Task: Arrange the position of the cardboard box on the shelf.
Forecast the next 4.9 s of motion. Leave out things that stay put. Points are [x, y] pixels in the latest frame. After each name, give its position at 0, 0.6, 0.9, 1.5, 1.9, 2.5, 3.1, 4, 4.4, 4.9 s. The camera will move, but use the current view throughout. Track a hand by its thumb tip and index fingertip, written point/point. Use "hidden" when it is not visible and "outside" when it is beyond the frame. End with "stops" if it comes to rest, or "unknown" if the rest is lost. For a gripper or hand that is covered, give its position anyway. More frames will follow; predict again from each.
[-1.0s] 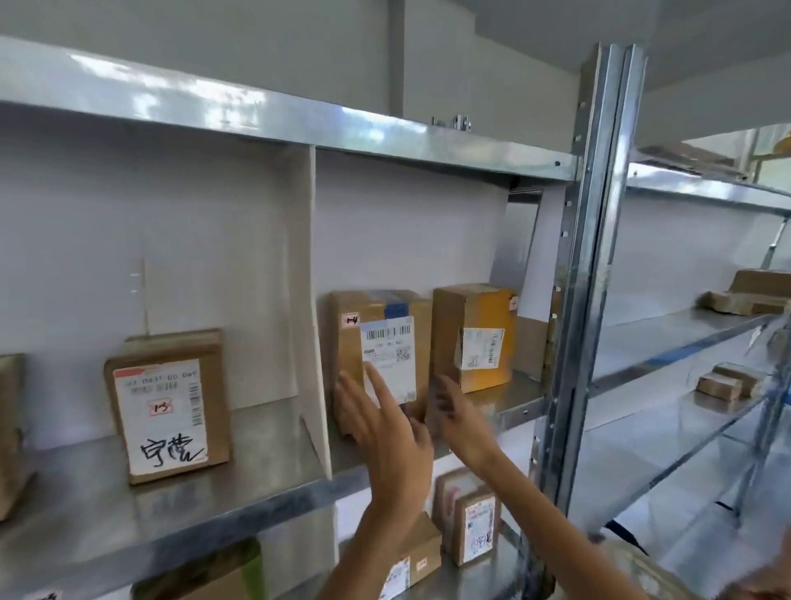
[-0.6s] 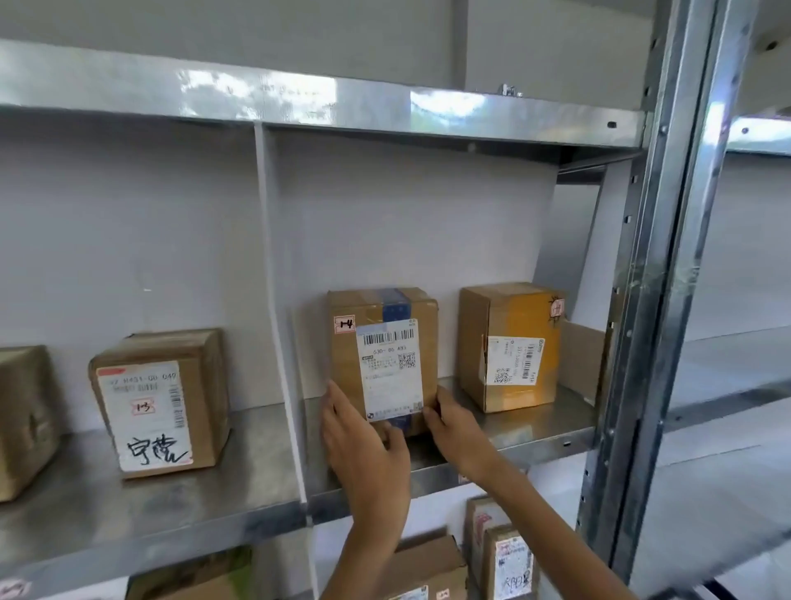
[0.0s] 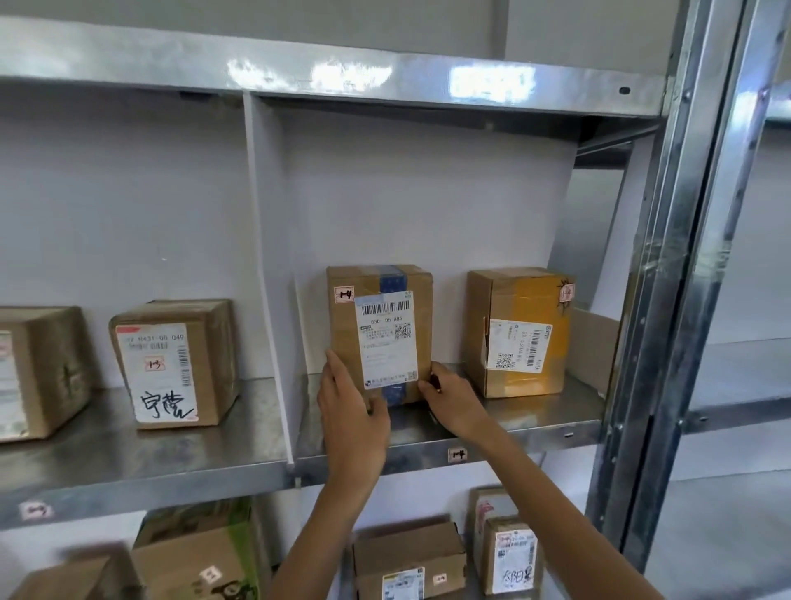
cardboard box with cat print and green tape: [198, 555] [198, 555] [198, 555] [198, 555] [198, 555] [198, 555] [198, 555] [282, 555] [309, 576] [309, 576]
left hand: [376, 392]/[325, 347] [376, 587]/[389, 547] outside/[359, 557] outside/[377, 589] [490, 597]/[474, 566] outside outside outside/[189, 550] outside outside/[20, 597]
right hand: [419, 379]/[415, 373] [498, 539]/[475, 523] [480, 568]/[468, 534] [466, 586]/[454, 553] [519, 587]/[532, 559] outside outside outside/[272, 563] outside outside

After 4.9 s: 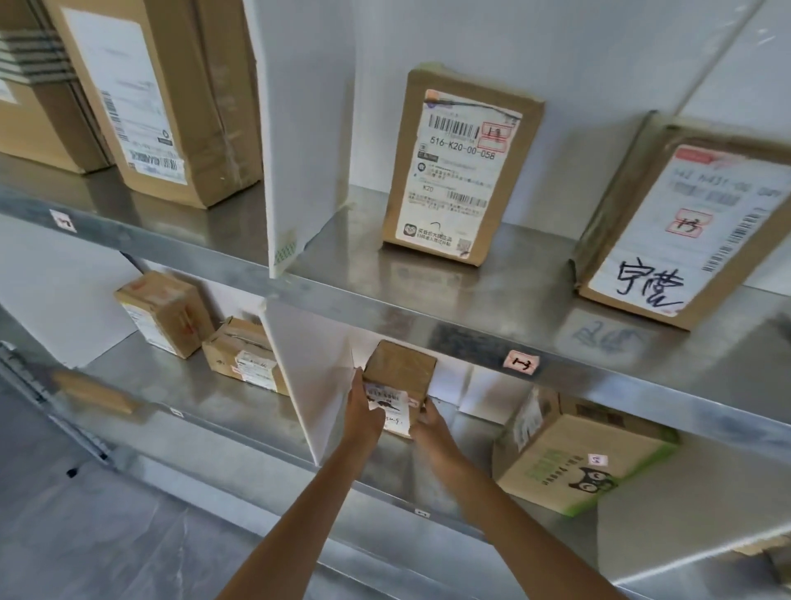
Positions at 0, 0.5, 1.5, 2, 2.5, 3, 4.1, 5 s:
long cardboard box with clear-taped seam: [247, 356] [247, 356] [252, 354] [263, 346] [268, 350] stops
small cardboard box with red markings: [164, 313] [164, 313] [164, 313] [164, 313] [164, 313] [153, 298] [68, 281] hidden
left hand: [374, 415]/[363, 369] [334, 492]/[348, 481] [179, 369]/[185, 335] [206, 362]/[219, 339] [126, 332]/[123, 310] [131, 321]/[138, 302] outside outside
right hand: [401, 422]/[402, 394] [340, 519]/[332, 513] [271, 378]/[293, 365] [279, 376]/[280, 350] [165, 359]/[184, 335] [149, 330]/[169, 316] outside outside

